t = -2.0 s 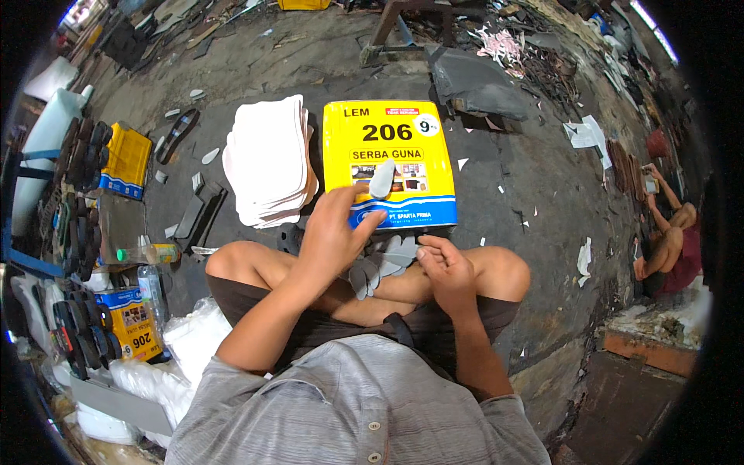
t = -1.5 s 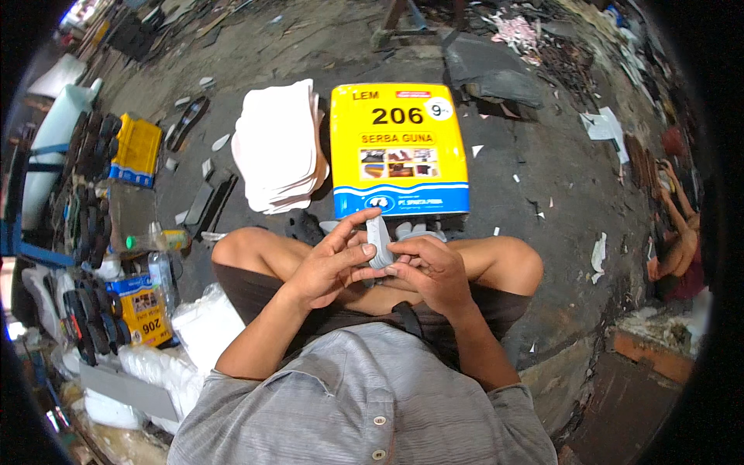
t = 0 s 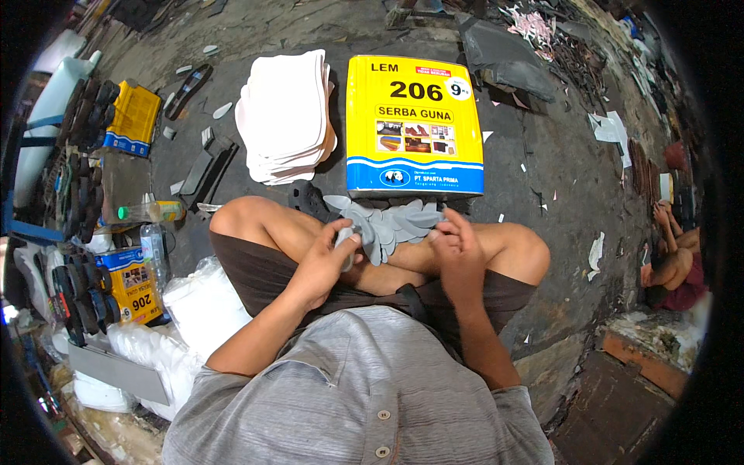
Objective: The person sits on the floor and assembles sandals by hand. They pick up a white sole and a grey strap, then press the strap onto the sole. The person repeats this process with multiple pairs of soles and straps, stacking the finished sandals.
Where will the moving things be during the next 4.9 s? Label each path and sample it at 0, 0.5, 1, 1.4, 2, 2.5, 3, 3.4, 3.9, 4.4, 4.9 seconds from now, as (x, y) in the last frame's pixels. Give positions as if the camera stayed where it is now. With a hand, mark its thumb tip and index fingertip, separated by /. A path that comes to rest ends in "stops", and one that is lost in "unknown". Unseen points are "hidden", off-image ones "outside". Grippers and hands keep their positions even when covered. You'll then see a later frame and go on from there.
yellow and blue glue tin: (414, 127) (414, 127) (414, 127) (414, 127) (414, 127) (414, 127) (414, 127) (414, 127) (412, 128) (410, 105) (410, 105)
small stack of grey teardrop pieces: (345, 246) (374, 248) (375, 247) (372, 251) (368, 249) (388, 258) hidden hidden hidden hidden hidden
grey teardrop piece: hidden hidden hidden (427, 220) (429, 209) (408, 247) (562, 212) (546, 190) stops
left hand: (356, 243)/(355, 225) (370, 248)/(379, 224) (368, 238)/(378, 226) (366, 243)/(379, 227) (365, 245)/(375, 225) (380, 271)/(390, 227) (367, 233)/(362, 211) (324, 126)/(307, 108) (339, 110)/(335, 110) (314, 130)/(298, 108) (309, 120)/(300, 118)
right hand: (434, 233)/(439, 218) (394, 261)/(393, 248) (387, 262)/(384, 251) (434, 222)/(434, 213) (430, 230)/(440, 209) (426, 243)/(422, 242) (526, 218)/(527, 209) (434, 199)/(435, 189) (453, 141)/(459, 137) (471, 124)/(483, 122) (311, 138)/(314, 120)

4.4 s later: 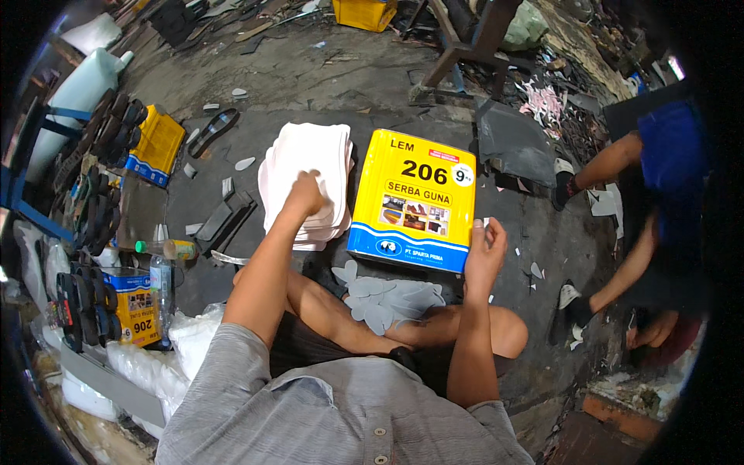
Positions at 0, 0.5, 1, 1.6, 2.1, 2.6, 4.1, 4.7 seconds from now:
pale pink sole sheet: (307, 169) (306, 168) (231, 86) (255, 180) (320, 160) (338, 174) (403, 183) (401, 182)
left hand: (331, 203)/(317, 178) (327, 194)/(319, 189) (179, 121)/(171, 91) (218, 174)/(219, 151) (285, 160)/(272, 125) (319, 154)/(307, 117) (379, 221)/(354, 217) (407, 309)/(403, 297)
right hand: (474, 221)/(485, 217) (331, 225)/(335, 207) (489, 175)/(506, 165) (509, 229)/(517, 220) (513, 198)/(520, 196) (493, 262)/(502, 247) (417, 232)/(430, 214) (410, 302)/(418, 276)

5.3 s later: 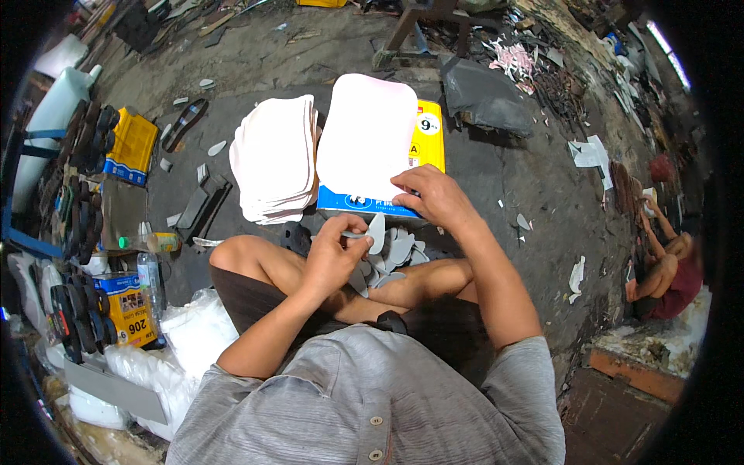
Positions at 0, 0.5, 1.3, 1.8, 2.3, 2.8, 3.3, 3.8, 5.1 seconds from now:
pale pink sole sheet: (367, 136) (367, 135) (369, 131) (369, 136) (368, 135) (369, 129) (368, 141) (370, 138) (400, 171)
grey teardrop piece: (375, 234) hidden hidden hidden (391, 191) (394, 189) hidden hidden hidden
left hand: (368, 239)/(365, 229) (391, 209)/(386, 196) (396, 196)/(390, 191) (396, 209)/(392, 196) (396, 218)/(392, 199) (395, 214)/(395, 198) (392, 219)/(391, 203) (370, 186)/(396, 165) (373, 256)/(373, 253)
right hand: (398, 194)/(399, 181) (406, 195)/(401, 184) (410, 177)/(406, 169) (406, 187)/(404, 178) (409, 182)/(409, 179) (411, 168)/(414, 168) (406, 196)/(403, 190) (403, 208)/(399, 193) (383, 285)/(384, 260)

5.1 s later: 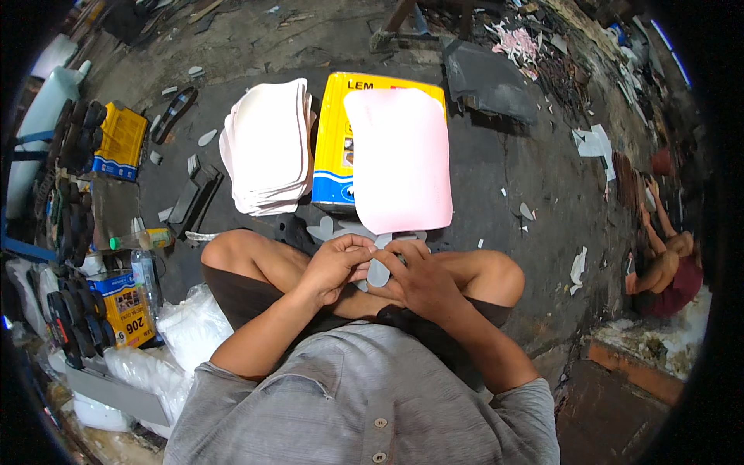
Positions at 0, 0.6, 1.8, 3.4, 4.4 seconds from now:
pale pink sole sheet: (400, 159) (398, 151) (398, 16) (363, 126) (360, 112)
grey teardrop piece: (378, 272) (377, 263) (389, 172) hidden (389, 180)
left hand: (372, 250)/(372, 246) (368, 264)/(365, 251) (396, 197)/(392, 181) (394, 199)/(391, 191) (362, 190)/(359, 167)
right hand: (383, 282)/(384, 255) (444, 206)/(441, 182) outside (411, 173)/(401, 162) (409, 169)/(408, 161)

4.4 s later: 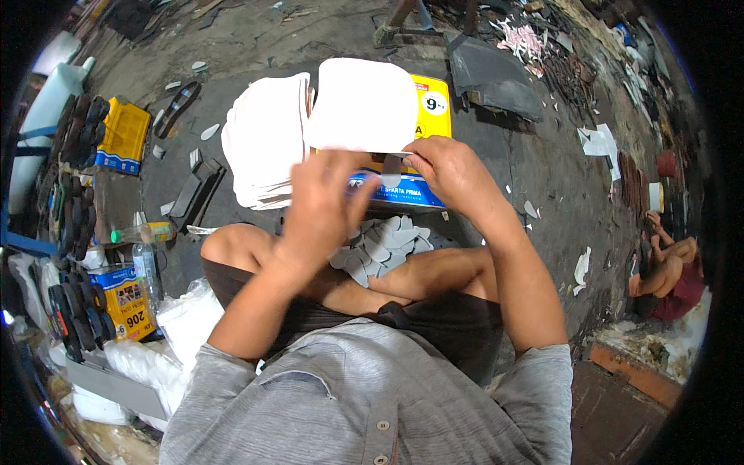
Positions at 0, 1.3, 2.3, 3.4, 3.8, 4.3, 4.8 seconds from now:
pale pink sole sheet: (363, 106) (362, 115) (361, 113) (365, 124) (364, 117) (366, 124) (369, 115)
left hand: (363, 183)/(360, 160) (397, 186)/(396, 175) (397, 184)/(396, 174) (392, 205)/(388, 188) (390, 205)/(392, 184) (384, 219)/(389, 202) (367, 161)/(392, 144)
right hand: (412, 163)/(410, 154) (412, 164)/(410, 159) (413, 158)/(412, 154) (409, 181)/(403, 175) (408, 169)/(410, 171) (405, 196)/(401, 182) (405, 198)/(399, 176)

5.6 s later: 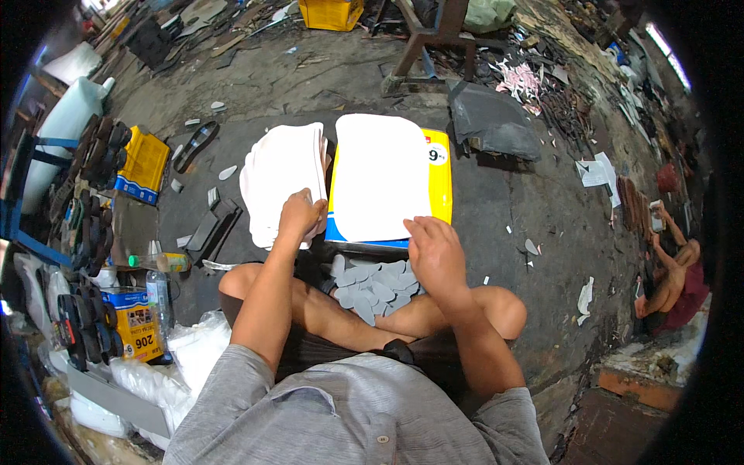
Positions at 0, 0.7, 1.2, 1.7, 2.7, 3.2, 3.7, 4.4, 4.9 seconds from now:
pale pink sole sheet: (380, 177) (495, 211) (479, 216) stops
pale pink sole sheet: (282, 174) (280, 167) (272, 166) (326, 93) (385, 178) (385, 177) (385, 169) stops
grey teardrop piece: hidden hidden hidden hidden (383, 268) (410, 268) (411, 248) (412, 221) hidden
left hand: (321, 201)/(306, 190) (274, 181)/(272, 177) (240, 138)/(244, 128) (250, 122)/(250, 100) (379, 275)/(379, 270) (396, 275)/(399, 266) (410, 236)/(407, 227) (410, 229)/(408, 219) (410, 228)/(406, 223)
right hand: (414, 238)/(410, 219) (485, 235)/(490, 235) (290, 225)/(301, 211) (399, 106)/(410, 74) (387, 283)/(386, 283) (417, 240)/(414, 222) (427, 223)/(422, 210) (430, 204)/(429, 197) (428, 214)/(425, 207)

